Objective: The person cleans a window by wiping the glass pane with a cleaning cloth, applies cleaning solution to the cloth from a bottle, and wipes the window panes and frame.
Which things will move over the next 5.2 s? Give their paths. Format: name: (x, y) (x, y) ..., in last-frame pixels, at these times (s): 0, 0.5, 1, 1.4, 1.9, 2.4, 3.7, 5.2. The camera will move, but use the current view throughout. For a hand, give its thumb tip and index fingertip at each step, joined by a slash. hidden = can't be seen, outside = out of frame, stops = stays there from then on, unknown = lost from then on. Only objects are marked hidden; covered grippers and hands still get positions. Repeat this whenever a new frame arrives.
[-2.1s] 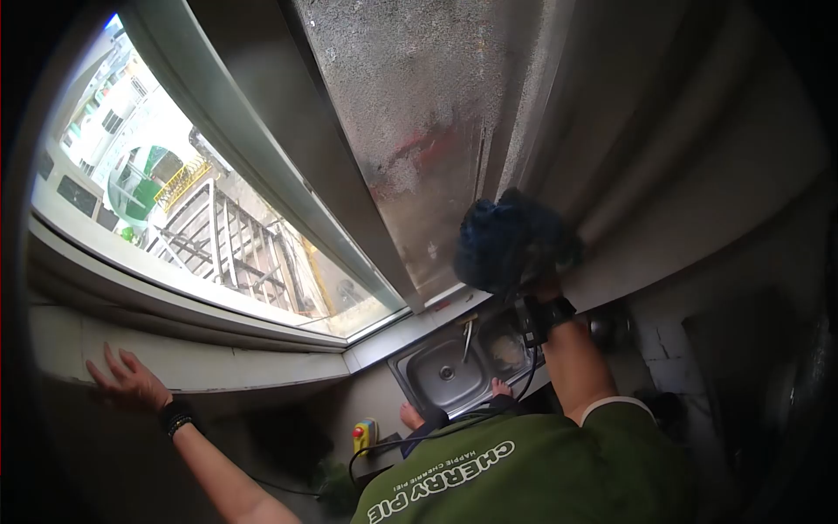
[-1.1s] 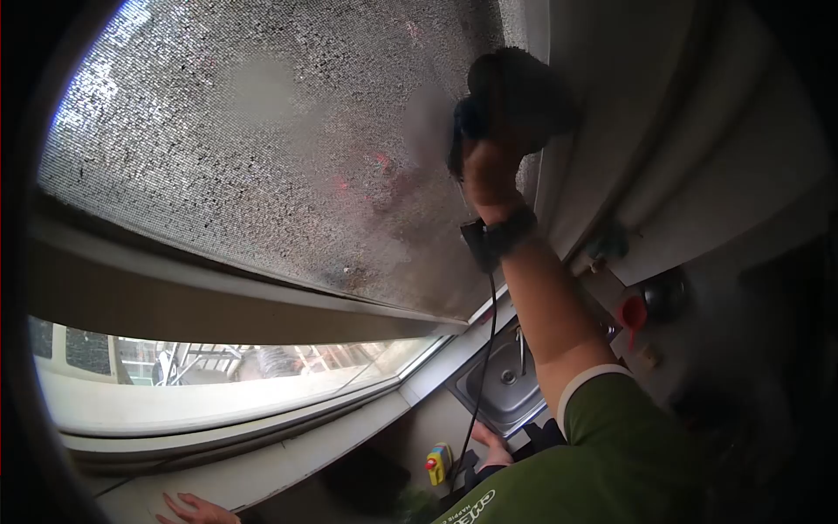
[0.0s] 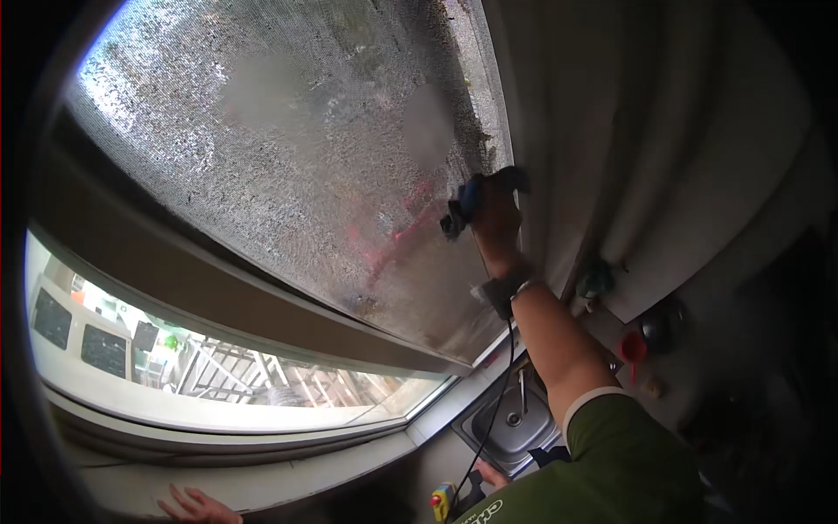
blue cleaning cloth: (482, 196) (399, 79) (430, 283) (334, 265) (385, 311) (423, 320) (501, 142) (454, 59)
right hand: (471, 194)/(474, 184) (369, 101)/(376, 76) (416, 292)/(419, 278) (323, 293)/(310, 277) (379, 320)/(377, 306) (413, 338)/(411, 330) (462, 172)/(465, 154) (435, 60)/(429, 38)

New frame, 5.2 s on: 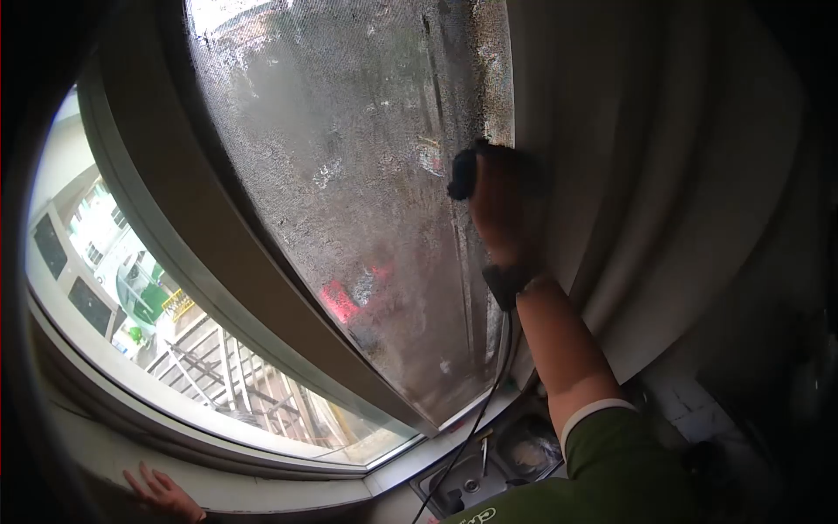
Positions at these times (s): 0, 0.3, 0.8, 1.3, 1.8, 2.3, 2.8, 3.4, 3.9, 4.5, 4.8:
blue cleaning cloth: (490, 168) (494, 160) (494, 91) (507, 83) (486, 141) (466, 32) (485, 245) (417, 46) (453, 266) outside outside
right hand: (477, 166)/(476, 147) (492, 150)/(504, 122) (476, 84)/(473, 97) (486, 84)/(498, 48) (476, 130)/(473, 138) (444, 34)/(441, 27) (479, 238)/(475, 241) (373, 28)/(371, 23) (433, 256)/(436, 252) outside (162, 11)/outside

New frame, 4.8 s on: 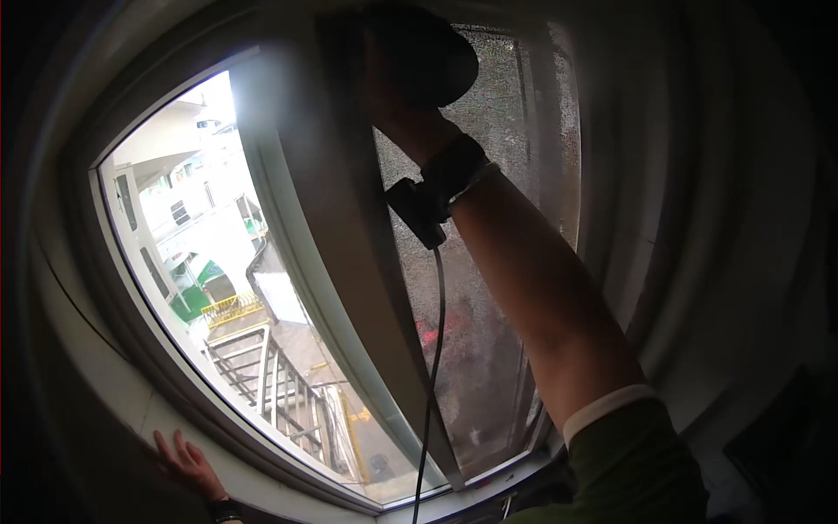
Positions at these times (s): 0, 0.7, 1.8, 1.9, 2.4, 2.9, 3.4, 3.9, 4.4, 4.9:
blue cleaning cloth: (412, 55) (510, 325) (477, 432) (472, 442) (477, 423) (463, 427) (472, 468) (479, 444) (471, 453) (476, 456)
left hand: (179, 446)/(172, 432) (178, 444)/(171, 431) (148, 422)/(141, 415) (147, 421)/(141, 412) (124, 408)/(104, 397) (206, 457)/(195, 456) (253, 489)/(234, 483) (271, 488)/(269, 490) (240, 488)/(235, 488) (256, 492)/(255, 489)
right hand: (349, 50)/(355, 28) (484, 335)/(485, 329) (467, 431)/(471, 421) (463, 441)/(467, 433) (457, 426)/(459, 421) (447, 428)/(450, 420) (465, 470)/(465, 464) (467, 445)/(472, 440) (474, 451)/(475, 448) (462, 453)/(463, 451)

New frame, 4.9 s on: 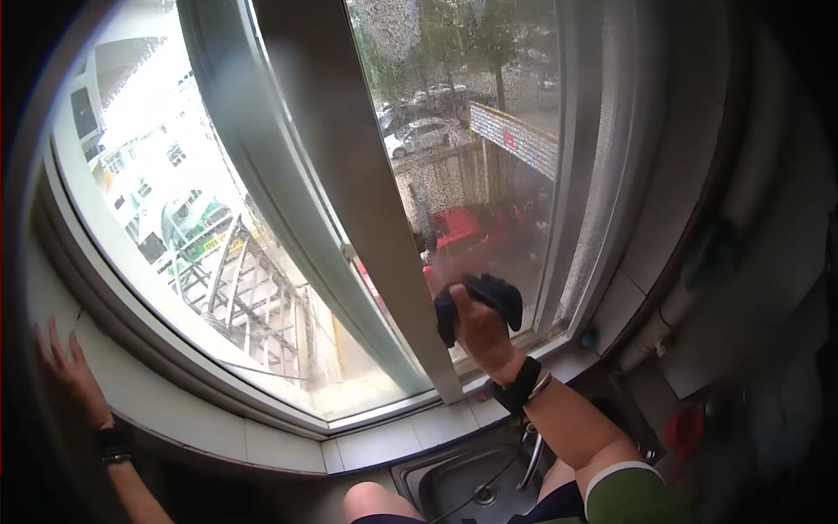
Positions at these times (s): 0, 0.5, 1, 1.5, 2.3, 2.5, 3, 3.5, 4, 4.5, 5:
blue cleaning cloth: (481, 301) outside (547, 241) outside (497, 347) (471, 380) (405, 425) (383, 465) (384, 484) (391, 485) (387, 490)
yellow detergent bottle with red pump: outside outside outside outside outside outside outside outside (343, 508) (344, 500) (343, 500)
left hand: (57, 333)/(45, 316) (60, 337)/(48, 317) (60, 339)/(49, 319) (82, 337)/(65, 328) (68, 338)/(57, 330) (67, 338)/(55, 330) (196, 487)/(179, 470) outside (341, 517)/(331, 501) (342, 506)/(329, 490) (330, 485)/(327, 473)
right hand: (449, 294)/(449, 286) (392, 2)/outside (532, 222)/(541, 211) outside (510, 333)/(496, 325) (479, 365)/(459, 359) (410, 441)/(402, 422) (375, 448)/(362, 458) (379, 470)/(368, 481) (385, 473)/(374, 479) (382, 478)/(375, 487)

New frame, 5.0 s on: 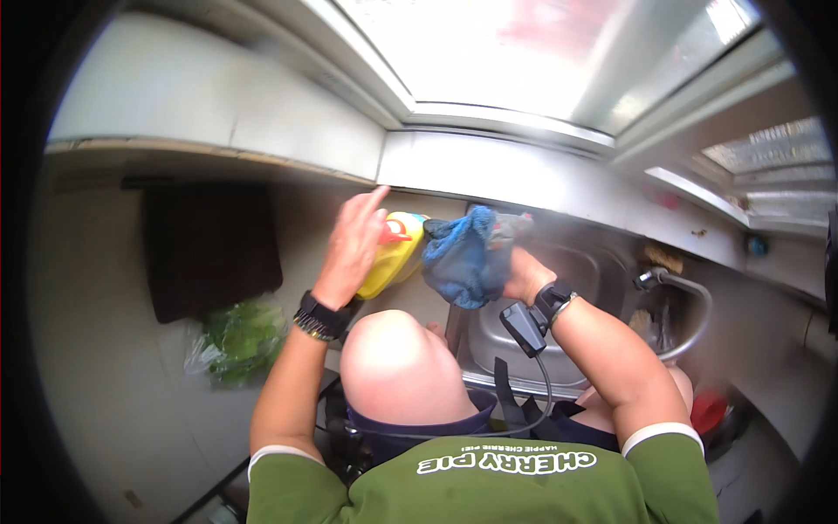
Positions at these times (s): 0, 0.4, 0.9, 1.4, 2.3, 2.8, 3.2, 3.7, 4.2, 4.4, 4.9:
blue cleaning cloth: (470, 255) (574, 265) (482, 242) (456, 241) (463, 246) (559, 184) (569, 154) (552, 162) hidden hidden hidden
yellow detergent bottle with red pump: (392, 252) (444, 282) (378, 269) (388, 261) (390, 257) (416, 245) stops
left hand: (380, 216)/(382, 190) (529, 209)/(553, 146) (386, 217)/(384, 191) (391, 212)/(395, 192) (391, 214)/(388, 188) (478, 142)/(500, 149) (487, 89)/(531, 95) (502, 78)/(567, 125) unknown
right hand: (471, 230)/(452, 242) (571, 227)/(537, 242) (493, 205)/(458, 215) (475, 202)/(435, 209) (478, 215)/(445, 224) (541, 212)/(522, 155) (553, 195)/(542, 154) (488, 191)/(479, 175) unknown

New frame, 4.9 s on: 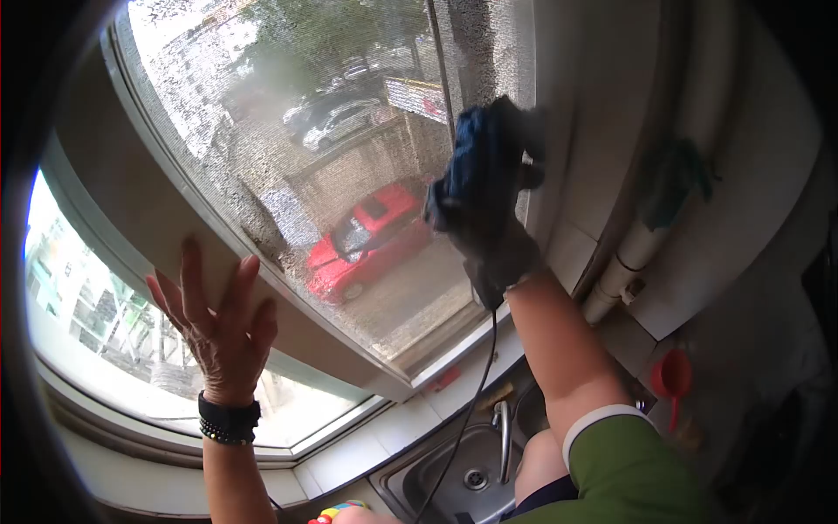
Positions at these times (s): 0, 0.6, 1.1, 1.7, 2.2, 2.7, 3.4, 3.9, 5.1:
blue cleaning cloth: (484, 173) (478, 171) (500, 109) (472, 313) (501, 296) (483, 317) (501, 313) (419, 390) (404, 274)
left hand: (258, 294)/(244, 255) (258, 297)/(253, 262) (252, 299)/(263, 268) (267, 304)/(255, 258) (251, 297)/(256, 258) (270, 305)/(263, 261) (279, 308)/(267, 261) (275, 306)/(271, 265) (271, 301)/(275, 270)
right hand: (456, 154)/(463, 132) (486, 143)/(473, 142) (475, 148)/(478, 141) (451, 298)/(449, 296) (485, 286)/(489, 284) (472, 311)/(476, 308) (500, 303)/(507, 301) (419, 377)/(414, 375) (394, 290)/(398, 271)

